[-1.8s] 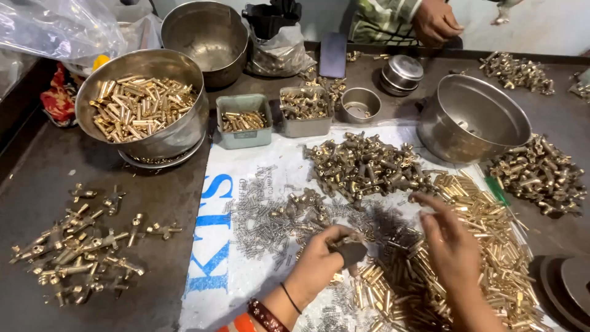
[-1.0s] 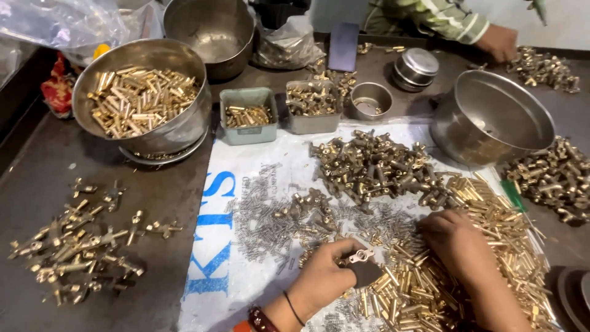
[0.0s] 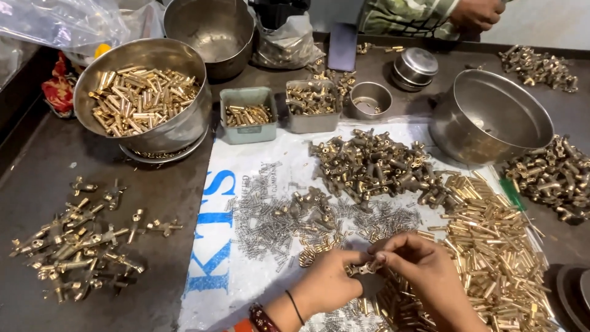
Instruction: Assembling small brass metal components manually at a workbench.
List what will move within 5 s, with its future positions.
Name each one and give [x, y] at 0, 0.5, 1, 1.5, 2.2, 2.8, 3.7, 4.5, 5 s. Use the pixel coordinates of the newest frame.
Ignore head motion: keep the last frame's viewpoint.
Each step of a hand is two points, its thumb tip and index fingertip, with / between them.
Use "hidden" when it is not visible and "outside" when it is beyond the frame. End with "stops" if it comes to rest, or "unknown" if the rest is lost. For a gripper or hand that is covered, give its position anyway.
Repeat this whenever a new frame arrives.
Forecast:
handful of brass valve bodies: [366, 267] [364, 277] [344, 264] [342, 263] [345, 269] hidden hidden hidden hidden
handful of brass valve bodies: [311, 204] [311, 204] [311, 204] [311, 204] [311, 204] [311, 204] [321, 262] [341, 298] [305, 289]
left hand: [377, 283]/[381, 267] [368, 260]/[375, 270] [346, 230]/[359, 258] [347, 227]/[360, 254] [348, 246]/[356, 254] [123, 193]/[96, 181] [319, 265]/[334, 248] [347, 318]/[356, 296] [307, 308]/[320, 283]
right hand: [385, 258]/[385, 256] [389, 264]/[389, 257] [386, 263]/[382, 246] [386, 262]/[389, 250] [365, 264]/[366, 256] [398, 289]/[398, 283] [367, 238]/[365, 229] [358, 301]/[354, 286] [441, 228]/[438, 220]

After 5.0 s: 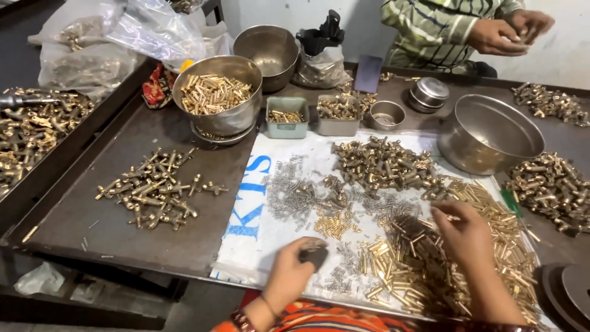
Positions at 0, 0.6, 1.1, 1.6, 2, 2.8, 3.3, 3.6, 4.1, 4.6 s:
handful of brass valve bodies: [313, 248] [347, 254] [373, 246] [366, 261] [332, 228] [345, 241] [347, 250] [346, 233] [349, 244] [339, 231]
left hand: [313, 263]/[326, 244] [346, 267]/[356, 258] [374, 261]/[384, 252] [366, 249]/[369, 260] [334, 212]/[343, 230] [344, 226]/[350, 230] [352, 232]/[350, 246] [340, 225]/[354, 222] [344, 243]/[359, 238] [346, 246]/[350, 242]
right hand: [432, 213]/[430, 208] [421, 220]/[424, 217] [402, 239]/[400, 234] [366, 249]/[369, 242] [363, 218]/[360, 213] [359, 226]/[360, 220] [432, 183]/[439, 177] [439, 204]/[443, 199] [428, 215]/[425, 204] [364, 216]/[360, 207]

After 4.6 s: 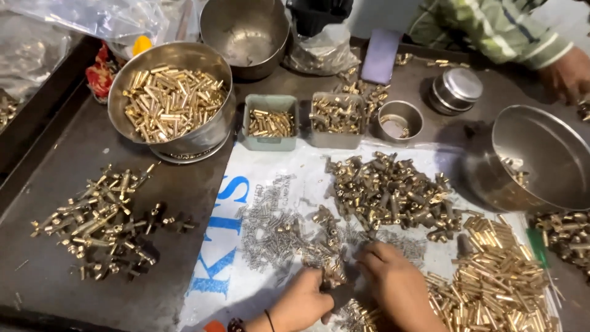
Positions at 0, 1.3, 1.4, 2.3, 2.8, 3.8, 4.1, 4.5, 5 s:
handful of brass valve bodies: [331, 277] [335, 281] [336, 285] [347, 299] [328, 296] [331, 311] [330, 301] [328, 277] [322, 273]
left hand: [338, 299]/[343, 291] [350, 301]/[359, 287] [350, 304]/[362, 289] [359, 319]/[356, 312] [327, 272]/[338, 296] [331, 275]/[346, 298] [332, 277]/[336, 301] [325, 270]/[334, 260] [330, 289]/[343, 261]
right hand: [362, 268]/[357, 256] [440, 276]/[440, 263] [439, 279]/[438, 267] [362, 300]/[362, 291] [355, 264]/[348, 255] [349, 297]/[351, 291] [331, 240]/[334, 224] [354, 253]/[349, 242] [310, 203]/[311, 200]

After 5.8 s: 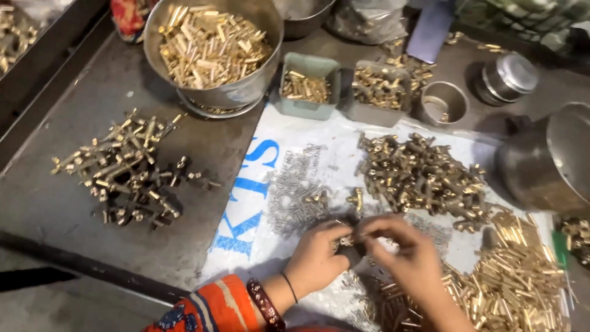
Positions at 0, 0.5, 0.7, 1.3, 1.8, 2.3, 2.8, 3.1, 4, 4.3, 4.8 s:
handful of brass valve bodies: [348, 241] [347, 253] [348, 244] [353, 251] [352, 260] [355, 267] [350, 270] [338, 249] [338, 250] [334, 253] [339, 258]
small brass pin: hidden hidden hidden [378, 250] [362, 257] hidden hidden hidden hidden hidden hidden
left hand: [353, 253]/[357, 232] [356, 267]/[360, 243] [347, 257]/[362, 239] [360, 265]/[363, 250] [365, 277]/[361, 263] [355, 281]/[359, 275] [360, 254]/[366, 262] [340, 228]/[347, 244] [336, 213]/[349, 247] [329, 226]/[338, 239] [340, 235]/[347, 246]
right hand: [368, 244]/[367, 230] [381, 275]/[364, 252] [462, 268]/[460, 251] [387, 258]/[382, 243] [373, 260]/[370, 248] [369, 272]/[367, 261] [358, 273]/[363, 245] [469, 217]/[469, 206] [375, 256]/[377, 243] [353, 259]/[349, 245] [357, 263]/[360, 258]

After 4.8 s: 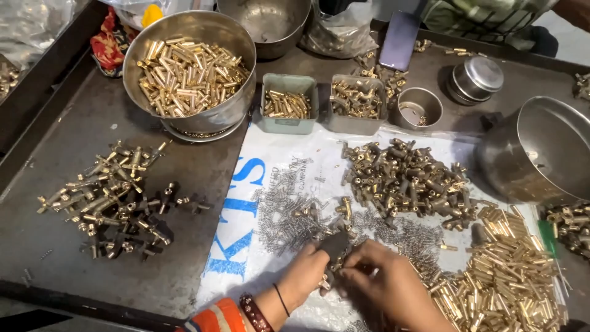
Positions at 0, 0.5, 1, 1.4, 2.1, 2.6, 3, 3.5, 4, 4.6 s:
handful of brass valve bodies: [335, 269] [339, 256] [353, 268] [338, 263] [351, 275] [374, 279] [391, 292] [387, 304] [381, 295] [365, 290]
small brass pin: hidden hidden hidden hidden hidden hidden [402, 286] [401, 301] hidden hidden
left hand: [334, 246]/[342, 256] [339, 248]/[349, 243] [358, 285]/[369, 277] [353, 276]/[357, 266] [360, 279]/[368, 276] [378, 298]/[387, 285] [393, 311]/[400, 299] [391, 322]/[394, 308] [390, 315]/[395, 306] [366, 251]/[383, 292]
right hand: [352, 272]/[355, 267] [356, 208]/[357, 196] [332, 207]/[331, 197] [346, 242]/[340, 230] [465, 243]/[466, 234] [443, 265]/[442, 250] [414, 288]/[411, 278] [413, 307]/[409, 297] [400, 300]/[396, 287] [398, 259]/[394, 246]

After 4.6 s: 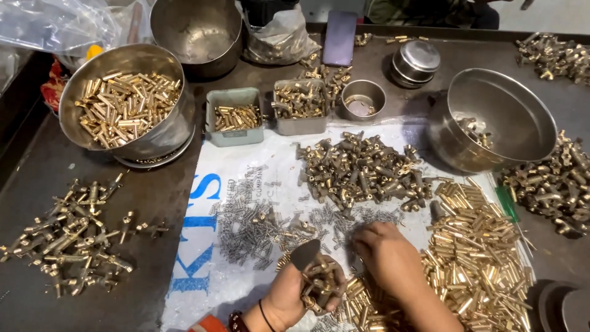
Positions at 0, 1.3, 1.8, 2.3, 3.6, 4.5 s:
handful of brass valve bodies: [319, 283] [320, 287] [69, 228] hidden hidden hidden
handful of brass valve bodies: hidden hidden hidden hidden [341, 303] [328, 273]
left hand: [317, 245]/[337, 282] [322, 256]/[338, 264] [57, 212]/[65, 207] [258, 223]/[259, 216] [332, 317]/[349, 300] [333, 293]/[347, 277]
right hand: [360, 247]/[355, 235] [340, 284]/[341, 272] [384, 264]/[381, 262] [337, 260]/[335, 249] [314, 219]/[307, 207] [339, 276]/[339, 269]

